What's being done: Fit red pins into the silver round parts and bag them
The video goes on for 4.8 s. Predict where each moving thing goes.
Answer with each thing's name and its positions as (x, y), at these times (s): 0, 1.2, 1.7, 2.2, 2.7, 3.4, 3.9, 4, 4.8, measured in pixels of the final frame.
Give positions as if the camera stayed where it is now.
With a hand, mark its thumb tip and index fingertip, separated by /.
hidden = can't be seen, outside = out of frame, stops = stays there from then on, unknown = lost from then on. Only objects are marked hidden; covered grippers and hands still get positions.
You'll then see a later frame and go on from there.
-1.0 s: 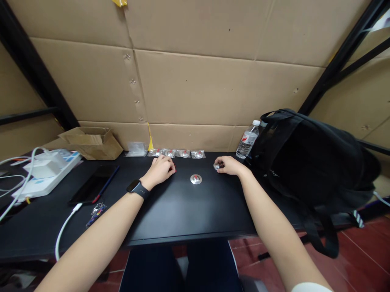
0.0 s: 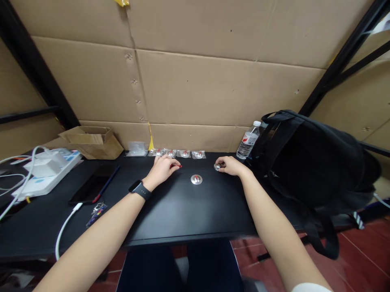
silver round part: (218, 166) (217, 165) (217, 165) (214, 162) (187, 164) (188, 164) (188, 165) (189, 165) (191, 175)
red pin: (180, 166) (180, 167) (180, 167) (181, 167) (184, 165) (186, 166) (187, 166) (187, 166) (191, 172)
left hand: (179, 167)/(180, 167) (178, 167)/(178, 168) (178, 167)/(178, 168) (180, 166)/(180, 168) (187, 165)/(187, 166) (187, 165)/(187, 166) (187, 166)/(188, 166) (187, 166)/(188, 167) (190, 176)/(192, 174)
right hand: (220, 170)/(216, 166) (219, 168)/(217, 162) (219, 169)/(217, 163) (214, 167)/(213, 161) (188, 172)/(189, 162) (189, 172)/(190, 162) (189, 172)/(192, 166) (189, 172)/(192, 166) (193, 169)/(193, 171)

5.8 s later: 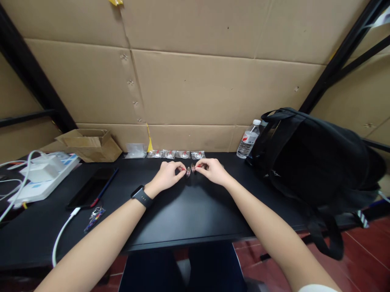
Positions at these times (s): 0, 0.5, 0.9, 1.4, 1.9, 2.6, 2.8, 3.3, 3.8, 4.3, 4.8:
silver round part with red pin: (193, 169) (192, 168) (190, 169) (191, 170) (194, 168) (209, 157) (207, 160) (208, 175) (201, 177) (199, 174) hidden
silver round part: (188, 171) (190, 168) (189, 169) (190, 170) (192, 167) (207, 157) (206, 160) (206, 177) (201, 179) (198, 175) hidden
left hand: (186, 171)/(187, 172) (190, 169)/(189, 169) (188, 168)/(188, 169) (158, 155)/(160, 153) (131, 155)/(131, 156) (198, 187)/(194, 185) (196, 192)/(199, 181) (194, 198)/(200, 179) (193, 200)/(202, 185) (193, 199)/(203, 185) (190, 190)/(195, 188)
right hand: (196, 169)/(195, 170) (192, 167)/(193, 166) (190, 173)/(188, 162) (190, 180)/(187, 166) (193, 176)/(191, 163) (205, 162)/(205, 152) (205, 168)/(203, 157) (208, 186)/(207, 179) (206, 182)/(202, 176) (200, 176)/(202, 170) (197, 172)/(198, 168)

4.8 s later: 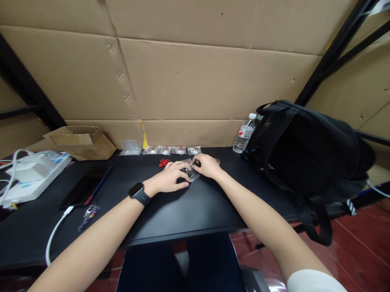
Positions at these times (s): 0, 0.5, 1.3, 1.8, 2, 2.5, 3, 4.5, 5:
small clear plastic bag: (191, 171) (187, 169) (188, 164) (188, 168) (186, 165) (165, 152) (154, 157) (149, 156) (149, 156)
left hand: (186, 185)/(191, 183) (179, 170)/(183, 168) (179, 168)/(182, 159) (182, 171)/(184, 169) (184, 171)/(184, 168) (161, 154)/(160, 152) (153, 154)/(146, 151) (159, 157)/(151, 158) (166, 159)/(165, 159)
right hand: (193, 167)/(194, 164) (194, 171)/(190, 168) (197, 164)/(193, 156) (193, 172)/(187, 166) (191, 166)/(188, 167) (194, 160)/(194, 163) (194, 161)/(194, 163) (196, 161)/(196, 161) (203, 159)/(203, 157)

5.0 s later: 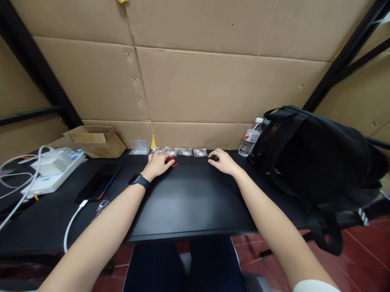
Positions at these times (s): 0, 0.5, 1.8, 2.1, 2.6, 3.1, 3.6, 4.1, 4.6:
silver round part: hidden hidden (219, 165) (216, 163) (196, 161) (191, 164) (190, 164) (191, 163) (192, 171)
red pin: hidden hidden (177, 174) (178, 174) (184, 164) (188, 165) (188, 165) (189, 164) (192, 168)
left hand: (173, 160)/(172, 159) (171, 163)/(175, 158) (175, 172)/(175, 173) (179, 175)/(178, 175) (184, 163)/(184, 164) (190, 165)/(190, 166) (190, 164)/(191, 165) (190, 163)/(191, 165) (193, 174)/(195, 164)
right hand: (209, 161)/(209, 159) (216, 164)/(215, 159) (219, 168)/(216, 162) (215, 167)/(213, 163) (196, 167)/(197, 158) (190, 171)/(192, 160) (189, 171)/(192, 162) (194, 165)/(193, 167) (196, 167)/(197, 169)

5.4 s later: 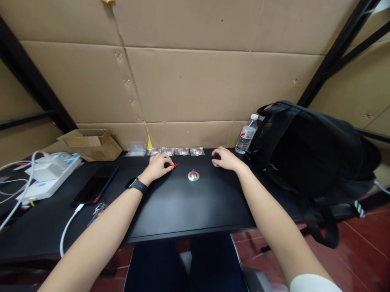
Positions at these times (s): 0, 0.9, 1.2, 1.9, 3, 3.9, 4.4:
silver round part: (216, 163) (217, 162) (214, 159) (190, 160) stops
red pin: hidden (177, 163) (179, 162) (187, 162) stops
left hand: (173, 166)/(174, 166) (179, 163)/(178, 164) (180, 162)/(180, 163) (186, 163)/(187, 163) (187, 162)/(188, 163) stops
right hand: (213, 161)/(212, 156) (219, 165)/(216, 160) (216, 161)/(212, 157) (192, 167)/(190, 157) (187, 168)/(189, 159) (186, 168)/(189, 161) (190, 161)/(190, 164)

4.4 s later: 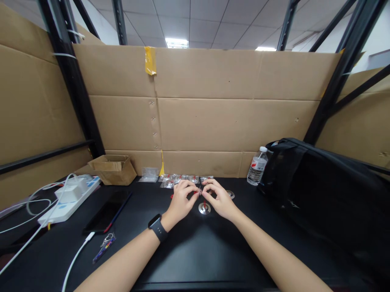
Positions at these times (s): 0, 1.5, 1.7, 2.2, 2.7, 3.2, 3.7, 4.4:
silver round part: (204, 208) (203, 209) (203, 208) (204, 208) (204, 209) (207, 207) (207, 207) (203, 195)
silver round part: (200, 191) (193, 208) (193, 208) (193, 208) (193, 208) (195, 209) (196, 207) (200, 195)
red pin: (199, 192) (193, 205) (193, 205) (193, 205) (193, 205) (195, 205) (195, 204) (197, 194)
small clear plastic bag: hidden hidden hidden hidden (186, 178) (202, 192) (202, 192) hidden
left hand: (198, 191)/(200, 192) (146, 182)/(149, 180) (147, 182)/(147, 182) (144, 180)/(145, 180) (186, 184)/(191, 183) (195, 205)/(196, 206) (197, 202)/(196, 206) (199, 193)/(199, 194)
right hand: (203, 192)/(203, 195) (205, 205)/(203, 203) (205, 205)/(204, 202) (206, 204)/(204, 202) (204, 209)/(200, 208) (210, 205)/(208, 208) (209, 202)/(209, 205) (203, 193)/(201, 186)

